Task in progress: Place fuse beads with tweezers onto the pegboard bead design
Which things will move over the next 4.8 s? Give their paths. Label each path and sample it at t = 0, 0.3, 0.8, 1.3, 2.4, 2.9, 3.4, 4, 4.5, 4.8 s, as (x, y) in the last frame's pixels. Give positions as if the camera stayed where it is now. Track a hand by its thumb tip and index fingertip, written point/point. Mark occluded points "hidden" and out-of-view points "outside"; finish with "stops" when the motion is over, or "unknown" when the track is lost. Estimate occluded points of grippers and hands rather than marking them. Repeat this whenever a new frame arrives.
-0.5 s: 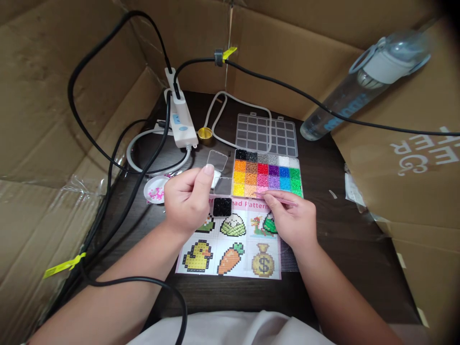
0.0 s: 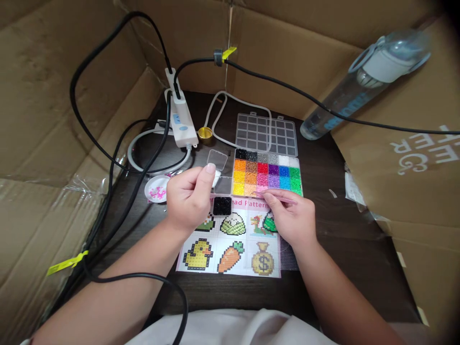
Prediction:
pink tweezers: (276, 196) (276, 195) (277, 196) (277, 196) (277, 195) (276, 195) (276, 195) (276, 195) (299, 193) (335, 216)
left hand: (213, 166)/(198, 197) (222, 171)/(203, 201) (246, 165)/(224, 198) (226, 174)/(210, 201) (232, 176)/(212, 200) (233, 176)/(213, 201) (233, 176)/(213, 200) (233, 175)/(213, 199) (237, 176)/(215, 200) (237, 177)/(213, 200)
right hand: (265, 193)/(262, 193) (264, 192)/(261, 192) (268, 191)/(266, 191) (268, 194)/(264, 194) (266, 193)/(264, 192) (266, 193)/(263, 192) (266, 193)/(264, 192) (266, 194)/(264, 193) (283, 188)/(279, 187) (320, 210)/(315, 206)

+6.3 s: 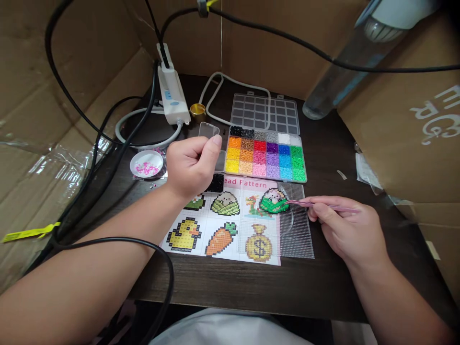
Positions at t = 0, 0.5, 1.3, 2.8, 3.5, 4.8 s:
pink tweezers: (322, 205) (294, 163) (272, 166) (272, 167) (335, 168) (322, 203)
left hand: (225, 138)/(198, 169) (215, 138)/(193, 168) (217, 139)/(195, 167) (218, 139)/(194, 168) stops
right hand: (309, 204)/(303, 199) (278, 163)/(274, 162) (260, 166)/(258, 166) (259, 167)/(258, 168) (313, 163)/(309, 163) (303, 199)/(298, 201)

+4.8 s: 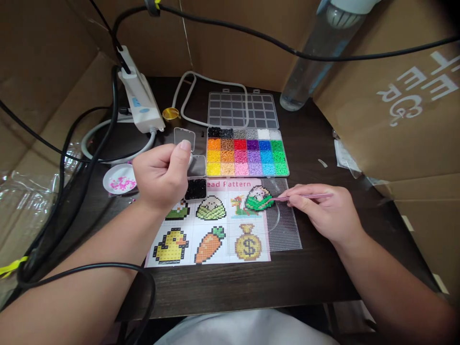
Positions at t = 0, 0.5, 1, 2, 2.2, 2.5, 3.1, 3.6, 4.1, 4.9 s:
pink tweezers: (303, 196) (302, 198) (301, 198) (301, 197) (301, 198) (302, 198) (309, 192) (318, 175) (314, 172) (319, 170)
right hand: (285, 195)/(281, 198) (286, 196)/(280, 199) (287, 196)/(282, 198) (288, 196)/(283, 198) (286, 196)/(283, 198) (286, 196)/(282, 199) (301, 191)/(299, 188) (330, 166)/(323, 176) (327, 169)/(318, 167) (317, 165)/(312, 164)

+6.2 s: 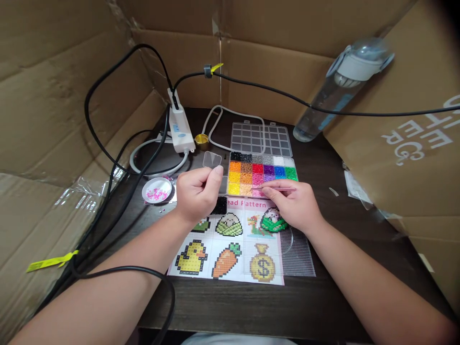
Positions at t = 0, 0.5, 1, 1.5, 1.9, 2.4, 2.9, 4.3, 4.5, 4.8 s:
pink tweezers: (273, 189) (272, 189) (305, 182) (339, 223) (330, 224) (329, 222) (330, 223) (323, 226) stops
left hand: (222, 169)/(203, 194) (223, 169)/(203, 194) (224, 169)/(203, 195) (225, 170)/(204, 195) (226, 170)/(205, 196) (229, 170)/(204, 195) (227, 170)/(204, 194) (231, 171)/(205, 195) stops
right hand: (262, 188)/(260, 188) (261, 188)/(259, 188) (293, 177)/(290, 177) (334, 220)/(332, 219) (324, 221)/(321, 219) stops

